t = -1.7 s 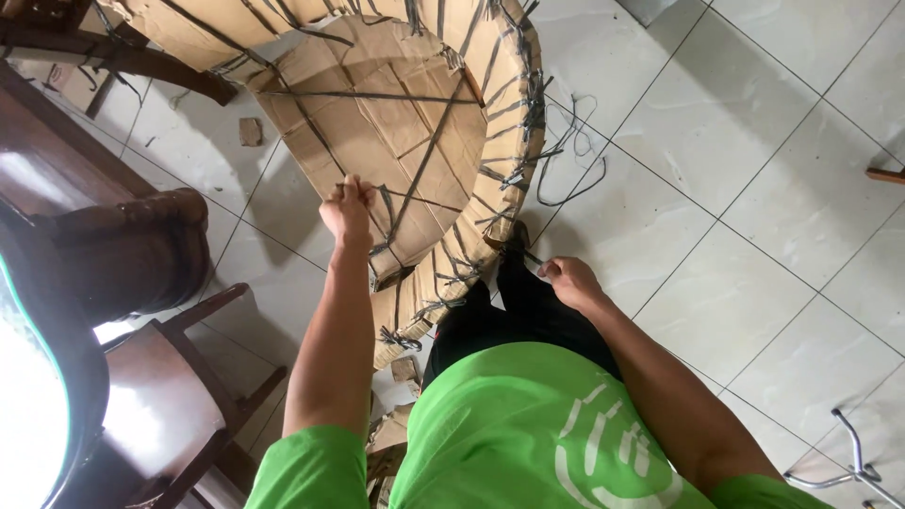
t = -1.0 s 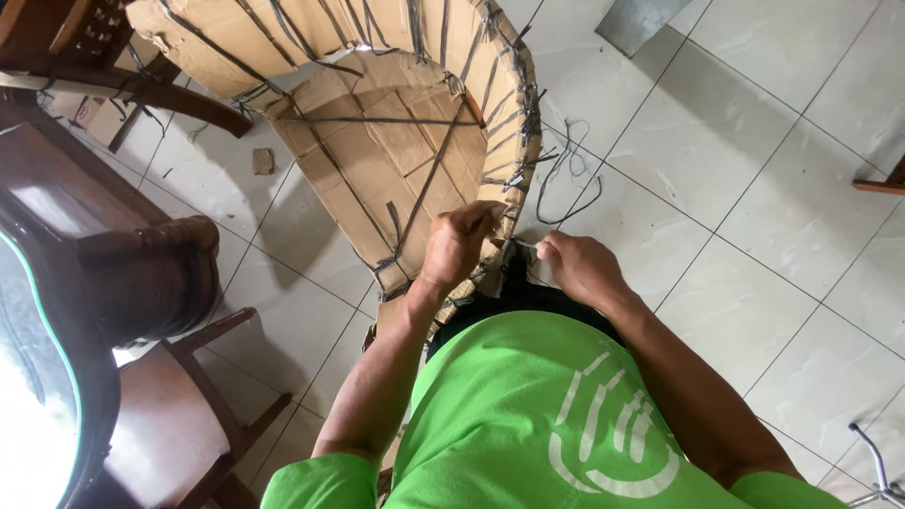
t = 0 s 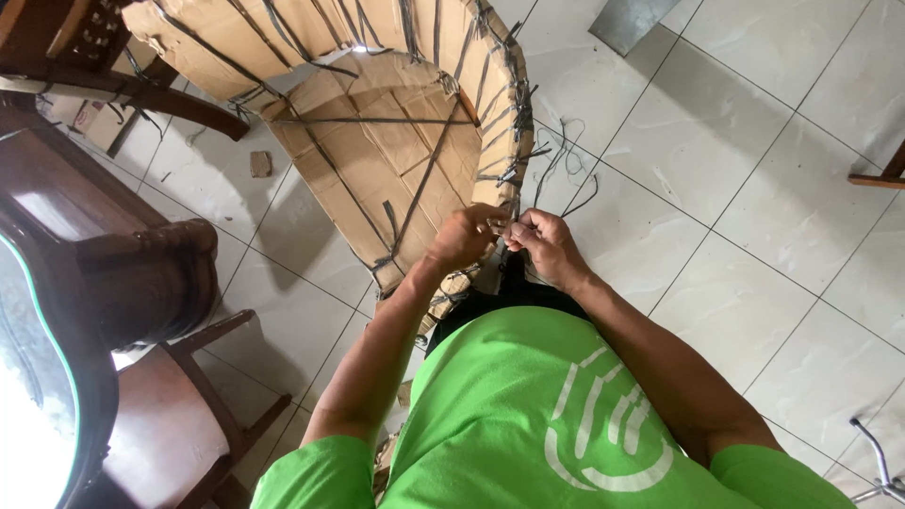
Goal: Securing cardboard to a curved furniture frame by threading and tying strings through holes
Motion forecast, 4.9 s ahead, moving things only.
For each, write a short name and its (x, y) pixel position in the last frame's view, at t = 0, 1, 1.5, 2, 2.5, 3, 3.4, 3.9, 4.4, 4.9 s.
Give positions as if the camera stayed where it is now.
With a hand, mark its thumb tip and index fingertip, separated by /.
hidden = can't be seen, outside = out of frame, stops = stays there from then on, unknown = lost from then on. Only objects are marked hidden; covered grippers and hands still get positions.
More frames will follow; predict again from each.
dark plastic string: (506, 228) (487, 216) (511, 229) (493, 213) (484, 215) (490, 224) (501, 229) (507, 222) (495, 220) (490, 218)
left hand: (504, 227)/(507, 215) (485, 230)/(480, 245) (493, 230)/(488, 240) (493, 220)/(490, 231) (486, 211)/(480, 225) (495, 212)/(488, 225) (499, 211)/(489, 225) (506, 220)/(502, 224) (492, 211)/(487, 225) (488, 208)/(484, 223)
right hand: (509, 227)/(510, 240) (500, 234)/(503, 227) (539, 235)/(542, 237) (496, 238)/(502, 217) (486, 239)/(493, 232) (489, 238)/(491, 234) (493, 245)/(494, 239) (509, 236)/(519, 225) (501, 231)/(505, 220) (494, 235)/(497, 222)

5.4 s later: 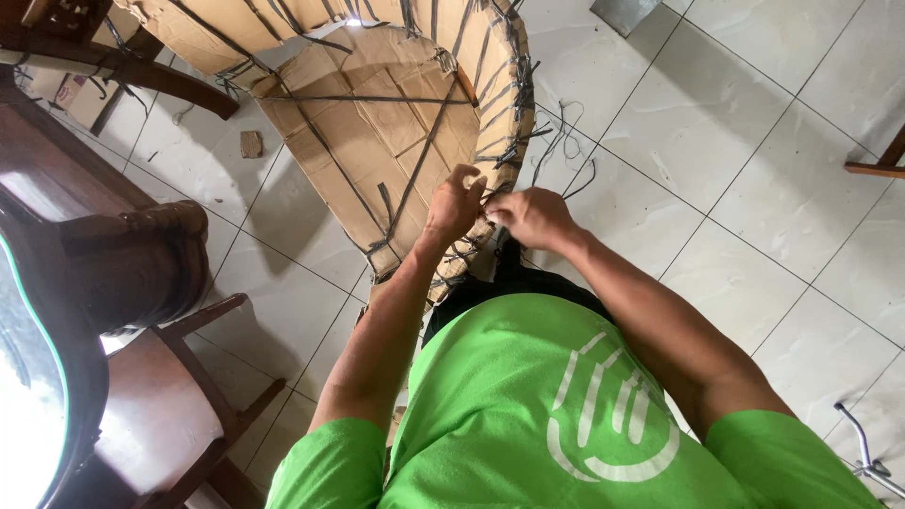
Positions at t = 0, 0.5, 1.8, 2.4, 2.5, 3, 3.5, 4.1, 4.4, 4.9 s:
dark plastic string: (485, 206) (494, 207) (530, 218) (504, 182) (509, 188) (511, 194) (477, 189) (490, 193) stops
left hand: (483, 183)/(478, 178) (492, 224)/(476, 206) (492, 203)/(495, 212) (496, 221)/(495, 215) (496, 222)/(495, 216) (496, 223)/(497, 216) (489, 206)/(487, 198) (495, 217)/(481, 194) (494, 215)/(482, 193) (487, 209)/(488, 193)
right hand: (493, 217)/(488, 218) (493, 215)/(496, 218) (583, 225)/(582, 235) (508, 195)/(503, 192) (499, 207)/(493, 202) (501, 208)/(492, 204) (496, 213)/(494, 206) (497, 204)/(500, 198) (494, 207)/(491, 202) (500, 208)/(494, 208)

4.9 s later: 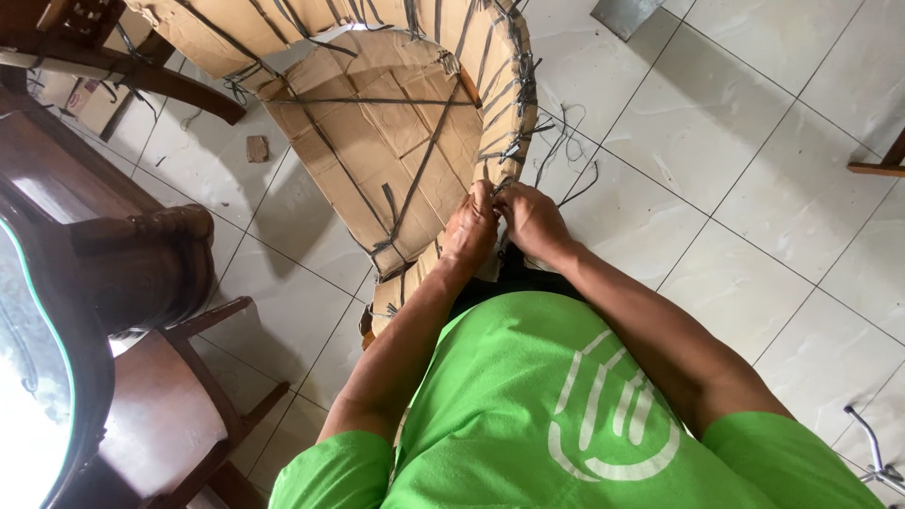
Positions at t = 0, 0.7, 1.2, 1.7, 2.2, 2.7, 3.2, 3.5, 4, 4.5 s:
dark plastic string: (495, 195) (494, 195) (504, 205) (526, 210) (526, 210) (526, 210) (526, 210) (526, 210) hidden hidden
bunch of dark plastic strings: hidden hidden hidden (407, 1) (407, 1) (407, 1) (410, 10) outside (445, 155) (407, 172)
left hand: (489, 206)/(490, 190) (498, 214)/(491, 211) (488, 225)/(482, 219) (404, 274)/(401, 276) (424, 270)/(418, 265) (416, 287)/(408, 284) (437, 277)/(426, 276) (430, 249)/(420, 242) (389, 125)/(405, 122) (349, 154)/(363, 121)
right hand: (502, 205)/(496, 205) (500, 207)/(499, 208) (524, 204)/(525, 206) (601, 307)/(604, 311) (594, 196)/(595, 205) outside outside outside (501, 151)/(503, 151) (468, 138)/(458, 127)

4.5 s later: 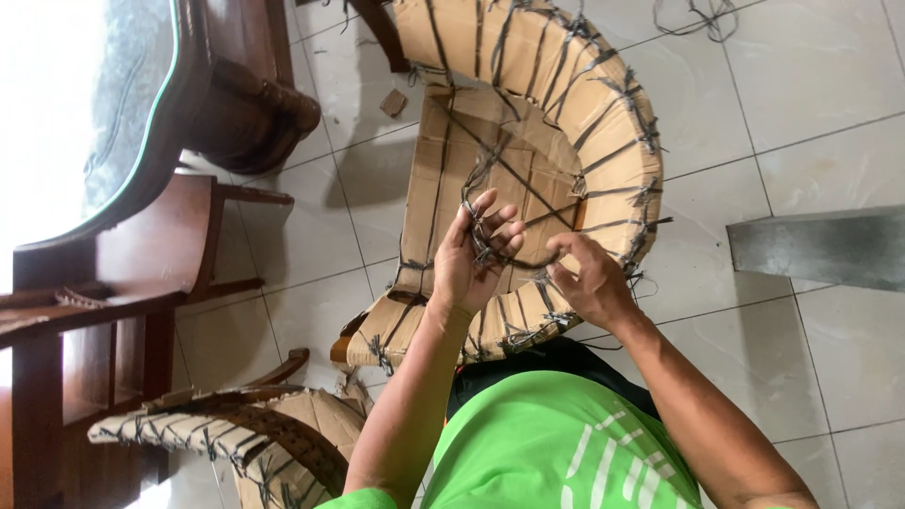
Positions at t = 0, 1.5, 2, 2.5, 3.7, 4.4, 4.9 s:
bunch of dark plastic strings: (486, 243) (807, 229) (830, 234) (847, 154) hidden hidden hidden
dark plastic string: hidden (461, 211) (517, 205) (479, 224) (547, 265) (538, 269) (563, 344)
left hand: (460, 206)/(490, 193) (466, 207)/(479, 206) (523, 214)/(535, 211) (481, 217)/(496, 217) (544, 260)/(552, 237) (498, 266)/(498, 230) (437, 284)/(432, 301)
right hand: (549, 265)/(549, 251) outside outside (839, 165)/(836, 145) (565, 252)/(553, 281) (598, 282)/(579, 260) (783, 393)/(798, 379)

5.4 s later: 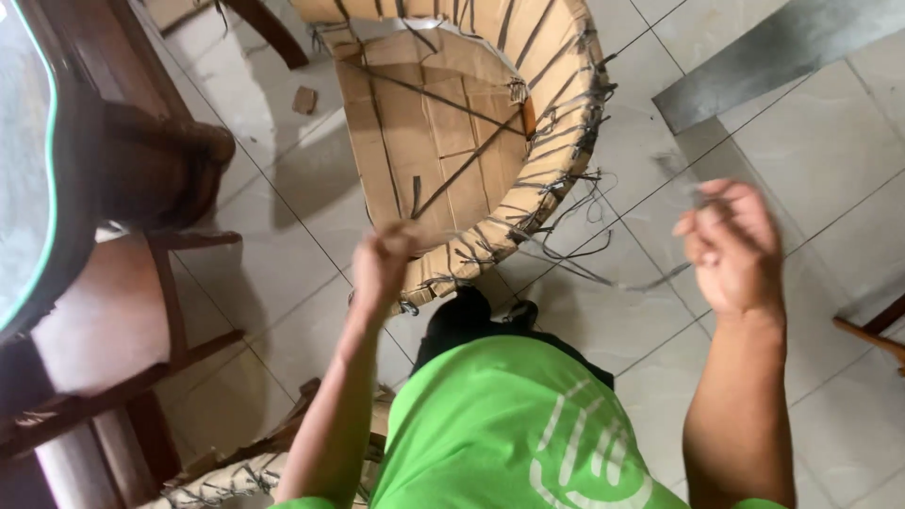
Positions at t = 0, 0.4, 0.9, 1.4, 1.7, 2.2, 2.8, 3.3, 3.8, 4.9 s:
dark plastic string: (580, 269) (564, 307) (596, 318) (603, 344) (574, 358) (516, 352) (467, 334) (461, 324) hidden (430, 270)
left hand: (414, 240)/(416, 228) (546, 254)/(563, 265) (535, 253)/(544, 257) (558, 317)/(542, 318) (568, 363)/(570, 358) (490, 344)/(476, 354) (360, 298)/(358, 306) (305, 267)/(311, 272) (300, 255)/(305, 260) (358, 235)/(355, 239)
right hand: (702, 218)/(704, 190) (588, 335)/(574, 317) (649, 360)/(640, 344) (631, 363)/(640, 331) (584, 370)/(579, 352) (542, 360)/(542, 355) (483, 347)/(485, 344) (465, 304)/(466, 307) (454, 279)/(455, 281) (439, 276)/(440, 280)

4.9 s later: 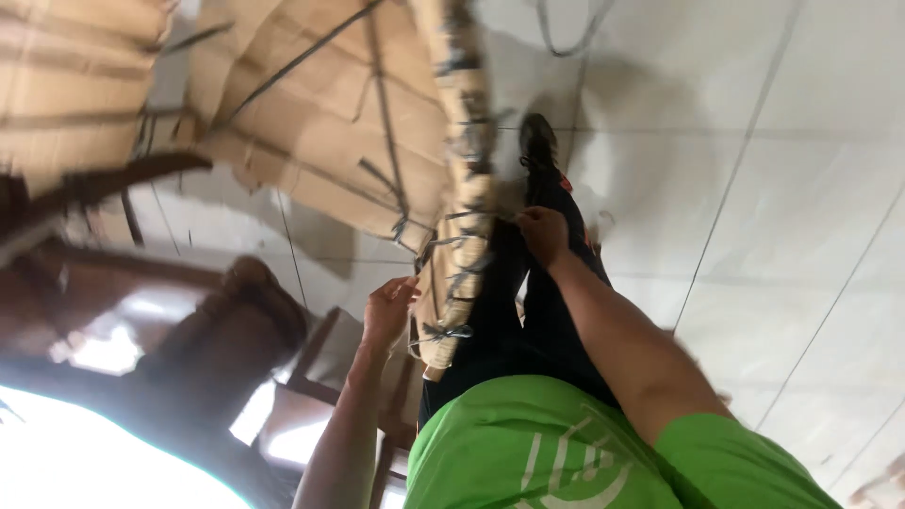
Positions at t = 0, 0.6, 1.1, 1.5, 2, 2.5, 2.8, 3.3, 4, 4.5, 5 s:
dark plastic string: (502, 218) (511, 204) (505, 202) (478, 208) (464, 202) (471, 250) (548, 282) (510, 280) (511, 279) (517, 293) (545, 278)
left hand: (414, 283)/(416, 283) (455, 254)/(453, 252) (461, 237)/(461, 236) (481, 210)/(477, 210) (450, 200)/(454, 192) (383, 231)/(393, 229) (508, 283)/(507, 273) (525, 293)/(526, 291) (512, 288)/(522, 302) (519, 285)/(512, 302) (508, 275)/(501, 289)
right hand: (516, 215)/(520, 214) (539, 210)/(534, 210) (515, 210)/(514, 209) (512, 226)/(509, 224) (521, 231)/(516, 230) (568, 257)/(559, 250) (579, 289)/(584, 287) (526, 295)/(538, 293) (528, 280)/(535, 270) (537, 299)/(539, 293) (578, 273)/(580, 253)

